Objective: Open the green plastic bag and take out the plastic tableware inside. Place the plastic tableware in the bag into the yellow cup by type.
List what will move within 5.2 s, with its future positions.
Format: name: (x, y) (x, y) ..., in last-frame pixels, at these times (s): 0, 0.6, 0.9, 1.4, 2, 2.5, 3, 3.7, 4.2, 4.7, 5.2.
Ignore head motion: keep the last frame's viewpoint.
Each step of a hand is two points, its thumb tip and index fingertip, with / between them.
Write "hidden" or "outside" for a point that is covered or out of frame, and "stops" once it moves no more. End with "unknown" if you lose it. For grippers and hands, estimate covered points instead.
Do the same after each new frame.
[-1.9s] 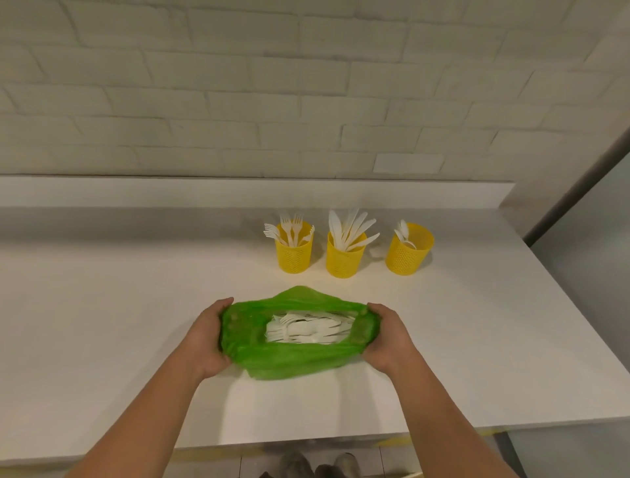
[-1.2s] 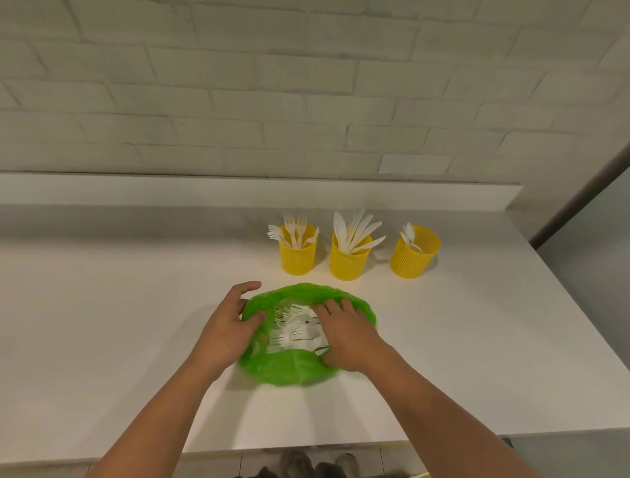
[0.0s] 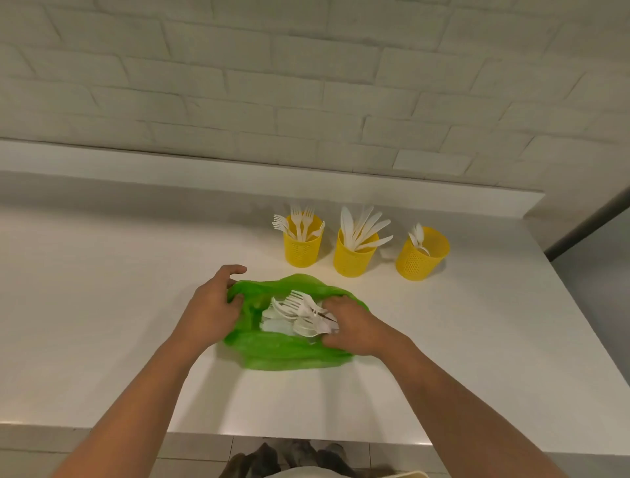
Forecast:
bunch of white plastic forks: (310, 311) (310, 294) (320, 275) (323, 270) (356, 256) (373, 248) (355, 258) (346, 239) (315, 242) (281, 236) (260, 227)
small bunch of white plastic forks: hidden hidden hidden hidden hidden hidden hidden hidden (344, 235) (351, 210) (313, 189)
left hand: (239, 294)/(246, 270) (250, 289)/(253, 264) (251, 293)/(249, 268) (306, 228)/(307, 212) (318, 232)/(325, 235) (337, 252)/(360, 265) (379, 254)/(375, 252) (354, 225)/(366, 231) (340, 239)/(347, 235) (296, 220)/(308, 228) (280, 215)/(270, 222)
right hand: (320, 337)/(321, 320) (312, 312)/(306, 298) (317, 297)/(314, 297) (302, 290)/(308, 289) (334, 257)/(332, 254) (348, 255)/(356, 255) (335, 281)/(328, 267) (347, 238)/(341, 242) (339, 247)/(335, 245) (345, 216)/(341, 221) (309, 190)/(302, 191)

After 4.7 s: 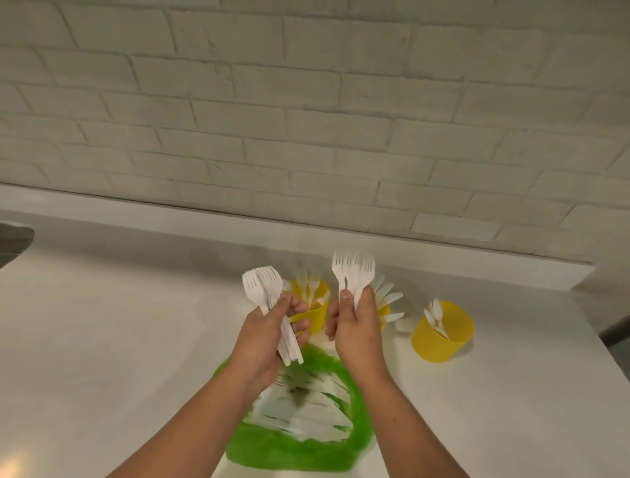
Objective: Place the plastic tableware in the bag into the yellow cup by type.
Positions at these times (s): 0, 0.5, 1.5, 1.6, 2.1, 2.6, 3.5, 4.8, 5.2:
bunch of white plastic forks: (274, 310) (254, 298) (250, 297) (252, 297) (263, 299) (278, 306) (303, 264) (313, 278) (304, 288)
small bunch of white plastic forks: (352, 286) (316, 256) hidden hidden hidden hidden hidden hidden hidden
left hand: (291, 294)/(304, 303) (276, 286)/(265, 293) (265, 296)/(281, 285) (266, 299)/(282, 287) (267, 317)/(282, 316) (286, 337)/(289, 335) (307, 307)/(307, 302) (295, 306)/(297, 302) (298, 309)/(298, 303)
right hand: (345, 291)/(340, 298) (312, 257)/(305, 259) (308, 275)/(313, 254) (300, 271)/(297, 260) (264, 295)/(264, 294) (257, 300)/(262, 295) (294, 264)/(297, 271) (303, 272)/(314, 280) (289, 291)/(309, 264)

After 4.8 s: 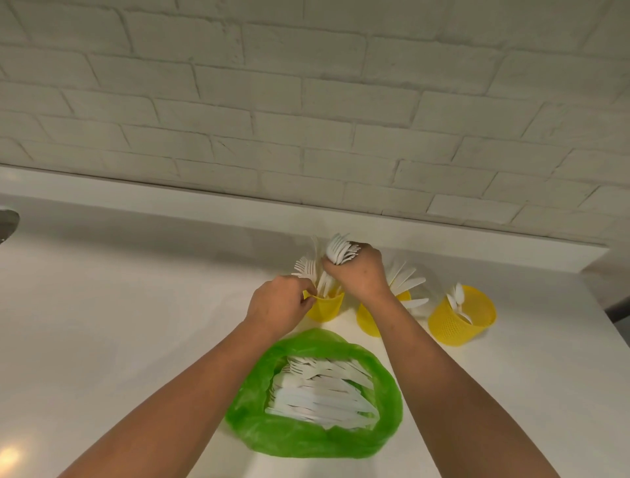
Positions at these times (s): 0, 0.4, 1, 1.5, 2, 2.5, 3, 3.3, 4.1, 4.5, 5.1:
green plastic bag: (314, 395) (314, 395) (314, 395) (314, 395) (314, 395) (306, 407) (307, 409) (311, 409) (307, 410) (308, 410) (312, 427)
bunch of white plastic forks: (335, 264) (325, 275) (314, 283) stops
bunch of white plastic spoons and mixed cutlery: hidden hidden hidden hidden hidden hidden hidden (300, 383) (303, 385) (308, 388) (360, 318)
left hand: (315, 293)/(316, 289) (319, 296)/(317, 290) (316, 299)/(311, 291) (307, 365)/(310, 362) (291, 391)/(292, 339) (277, 407)/(290, 376) (284, 405)/(292, 363) (282, 392)/(294, 381) (279, 377)/(286, 371) (274, 372)/(283, 369) (310, 330)/(321, 336)
right hand: (324, 258)/(336, 267) (309, 278)/(328, 250) (310, 264)/(311, 251) (322, 340)/(314, 345) (308, 403)/(317, 370) (311, 417)/(318, 381) (303, 424)/(314, 377) (312, 408)/(316, 373) (330, 419)/(324, 394) (317, 405)/(325, 379) (340, 311)/(341, 312)

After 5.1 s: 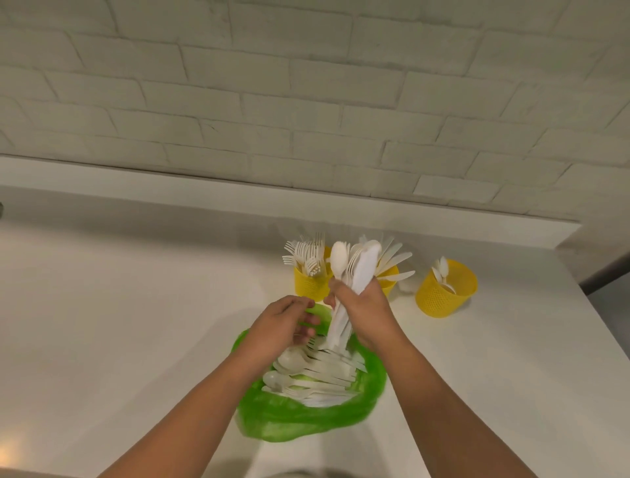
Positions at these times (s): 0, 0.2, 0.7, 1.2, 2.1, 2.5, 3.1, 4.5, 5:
bunch of white plastic spoons and mixed cutlery: (350, 289) (354, 273) (352, 273) (336, 300) (313, 273) (316, 273) (325, 277) (344, 291) (353, 288)
bunch of white plastic knives: hidden hidden hidden (357, 301) (345, 264) (361, 260) (412, 259) (451, 258) (458, 218)
left hand: (303, 302)/(314, 308) (316, 287)/(340, 302) (323, 279)/(345, 286) (349, 287)/(358, 284) (333, 261)/(341, 260) (338, 264)/(344, 260) (344, 267)/(351, 267) (368, 273)/(364, 278) (377, 270)/(370, 268)
right hand: (332, 283)/(333, 284) (334, 259)/(338, 259) (322, 268)/(329, 268) (310, 324)/(301, 315) (337, 282)/(322, 264) (344, 278)/(336, 272) (378, 273)/(371, 281) (396, 267)/(392, 275) (405, 232)/(398, 236)

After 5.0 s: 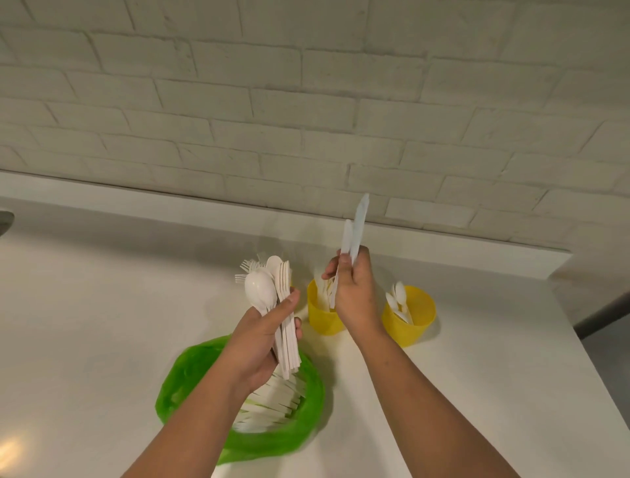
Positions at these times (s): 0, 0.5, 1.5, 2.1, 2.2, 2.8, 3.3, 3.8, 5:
bunch of white plastic spoons and mixed cutlery: (278, 311) (286, 305) (292, 317) (286, 323) (288, 323) (290, 323) (301, 327) (316, 316) (322, 323)
bunch of white plastic knives: (351, 246) (336, 279) stops
small bunch of white plastic spoons: hidden hidden hidden (317, 303) (317, 306) (325, 301) (351, 305) (451, 265) (410, 308)
left hand: (301, 293)/(302, 292) (309, 292)/(314, 285) (310, 309)/(317, 303) (312, 310)/(316, 306) (311, 308)/(319, 307) (314, 314)/(319, 306) (324, 308)/(325, 309) (338, 295)/(348, 303) (347, 327)/(361, 332)
right hand: (346, 256)/(338, 260) (328, 267)/(337, 254) (302, 325)/(307, 305) (313, 320)/(300, 310) (311, 324)/(300, 312) (314, 319)/(311, 303) (346, 314)/(339, 309) (446, 279)/(439, 267) (340, 298)/(342, 300)

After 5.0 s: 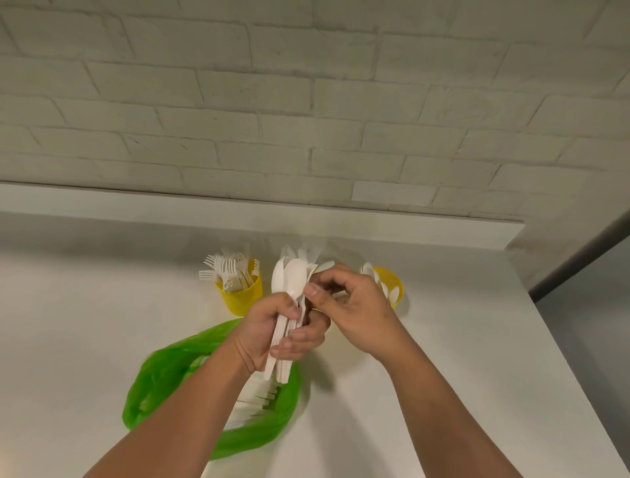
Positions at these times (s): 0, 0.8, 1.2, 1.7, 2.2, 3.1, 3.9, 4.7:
bunch of white plastic spoons and mixed cutlery: (287, 313) (217, 303) (202, 290) (296, 285) (342, 274) (424, 239) (377, 282) (375, 275)
single white plastic fork: (306, 291) (257, 239) hidden hidden hidden hidden hidden hidden
left hand: (312, 315)/(327, 318) (247, 288)/(247, 288) (235, 273)/(247, 273) (300, 279)/(333, 263) (372, 274)/(385, 219) (396, 268)/(373, 224) (382, 303)/(367, 256) (373, 299)/(361, 247)
right hand: (305, 286)/(307, 287) (273, 223)/(269, 223) (258, 268)/(251, 239) (263, 276)/(255, 269) (323, 326)/(327, 316) (404, 237)/(406, 252) (390, 258)/(379, 252) (392, 259)/(391, 246)

